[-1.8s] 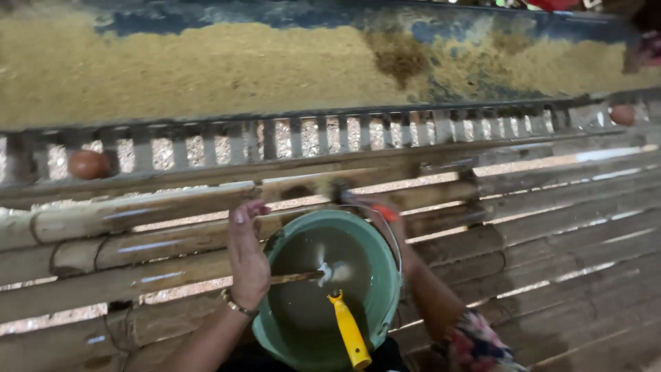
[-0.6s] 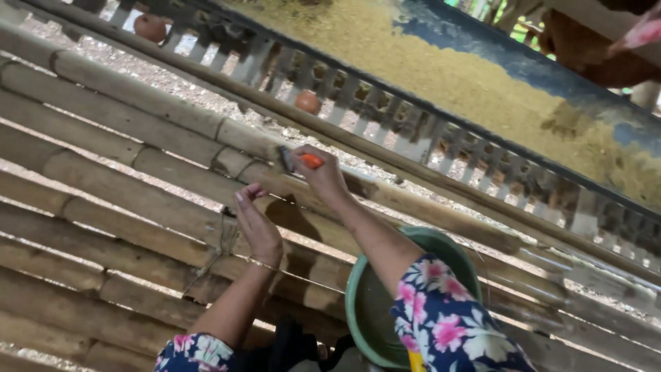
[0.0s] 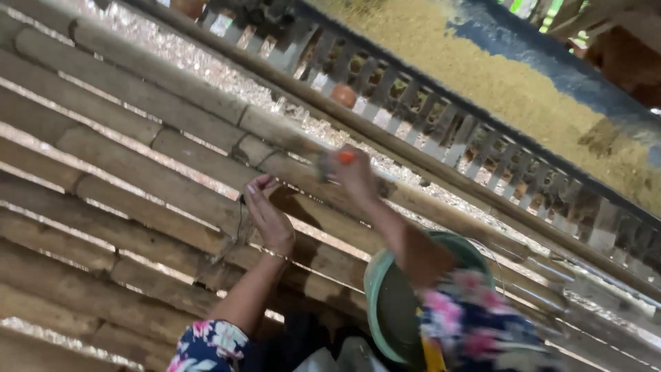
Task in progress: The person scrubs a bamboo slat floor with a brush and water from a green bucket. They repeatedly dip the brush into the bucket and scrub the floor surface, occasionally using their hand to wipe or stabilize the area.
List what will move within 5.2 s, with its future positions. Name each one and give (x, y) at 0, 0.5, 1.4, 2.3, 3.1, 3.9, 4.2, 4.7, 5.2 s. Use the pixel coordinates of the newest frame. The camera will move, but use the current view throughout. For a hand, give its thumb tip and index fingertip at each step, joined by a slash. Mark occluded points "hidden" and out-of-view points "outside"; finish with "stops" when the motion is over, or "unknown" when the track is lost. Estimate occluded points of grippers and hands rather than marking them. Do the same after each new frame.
orange-handled scrub brush: (336, 161) (353, 192) (445, 218) (543, 342) (531, 354) (530, 313) (579, 340) (522, 346) outside
left hand: (248, 186)/(269, 178) (260, 188)/(283, 177) (346, 192)/(363, 194) (518, 314)/(519, 294) (497, 313)/(535, 295) (525, 323)/(522, 292) (570, 331)/(544, 298) outside outside
right hand: (331, 158)/(334, 157) (347, 194)/(352, 189) (439, 221)/(437, 216) (538, 350)/(542, 340) (532, 362)/(536, 352) (529, 323)/(529, 306) (581, 343)/(575, 320) (522, 366)/(516, 349) outside

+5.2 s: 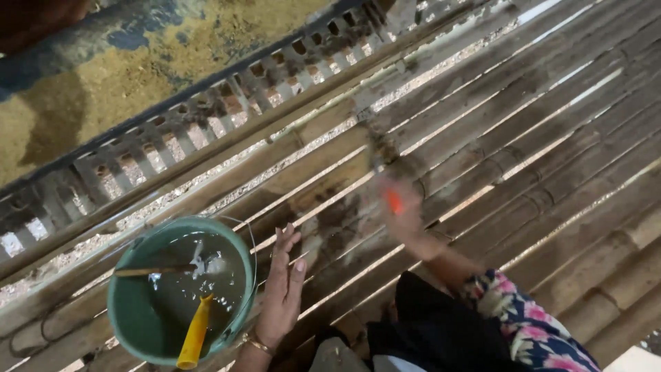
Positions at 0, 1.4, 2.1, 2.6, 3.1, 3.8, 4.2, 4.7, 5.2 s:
orange-handled scrub brush: (385, 186) (397, 116) (402, 116) (399, 115) (382, 129) (388, 141) (382, 142) (385, 181) (390, 181)
left hand: (300, 263)/(301, 235) (293, 249)/(293, 222) (289, 247)/(291, 221) (292, 247)/(293, 222) (287, 244)/(289, 220) (282, 246)/(284, 221) (280, 248)/(283, 223) (287, 250)/(288, 225) (294, 250)/(295, 223)
right hand: (381, 191)/(377, 182) (405, 120)/(401, 115) (400, 109)/(408, 112) (389, 109)/(402, 112) (389, 116)/(392, 120) (390, 131)/(394, 133) (376, 144)/(375, 143) (381, 189)/(378, 181) (387, 183)/(381, 177)

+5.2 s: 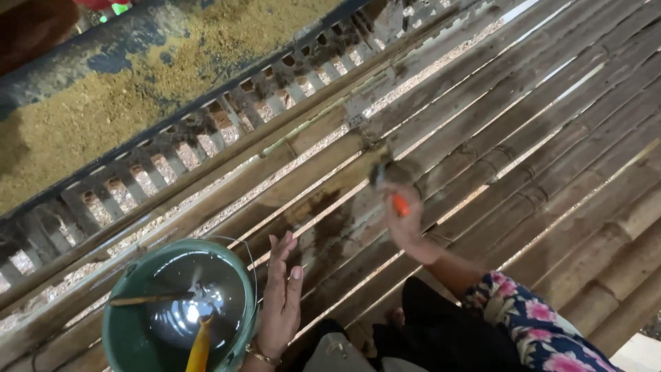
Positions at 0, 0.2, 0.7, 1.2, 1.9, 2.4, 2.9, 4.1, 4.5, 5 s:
orange-handled scrub brush: (389, 190) (393, 187) (415, 168) (400, 191) (373, 211) (402, 202) (412, 190) (399, 123) (413, 123) (409, 125)
left hand: (297, 270)/(296, 241) (298, 271)/(296, 243) (299, 272)/(297, 242) (300, 268)/(299, 239) (311, 269)/(307, 241) (345, 265)/(344, 248) (361, 261)/(364, 251) (361, 259)/(363, 247) (359, 252)/(361, 244) (354, 249)/(356, 238)
right hand: (386, 192)/(380, 186) (392, 187)/(387, 182) (416, 171)/(408, 171) (400, 188)/(395, 184) (377, 228)/(383, 198) (393, 228)/(393, 191) (408, 194)/(403, 184) (396, 123)/(404, 122) (408, 116)/(418, 116) (405, 119)/(415, 115)

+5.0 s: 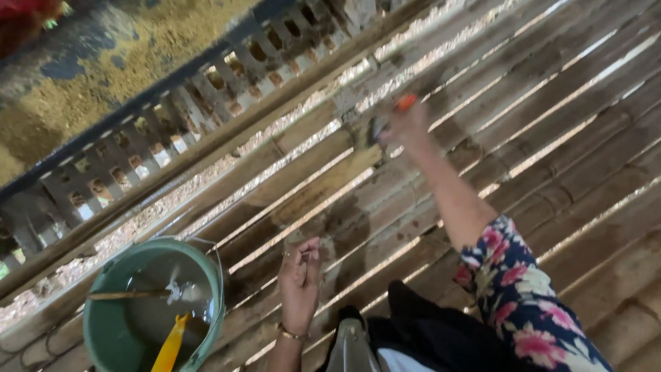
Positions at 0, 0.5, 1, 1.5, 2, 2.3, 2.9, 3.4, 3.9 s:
orange-handled scrub brush: (390, 117) (379, 134) (339, 217) (319, 242) (302, 244) (326, 228) (311, 231) (252, 268) (167, 315)
left hand: (314, 252)/(318, 240) (307, 257)/(311, 244) (301, 255)/(306, 243) (298, 251)/(302, 238) (274, 262)/(280, 245) (223, 295)/(235, 282) (224, 299)/(232, 285) (176, 271)/(185, 256) (113, 275)/(152, 250)
right hand: (386, 110)/(396, 105) (385, 116)/(382, 123) (345, 202)/(346, 200) (328, 249)/(321, 232) (308, 250)/(300, 241) (326, 229)/(324, 223) (326, 221)/(323, 221) (252, 274)/(250, 263) (167, 326)/(163, 315)

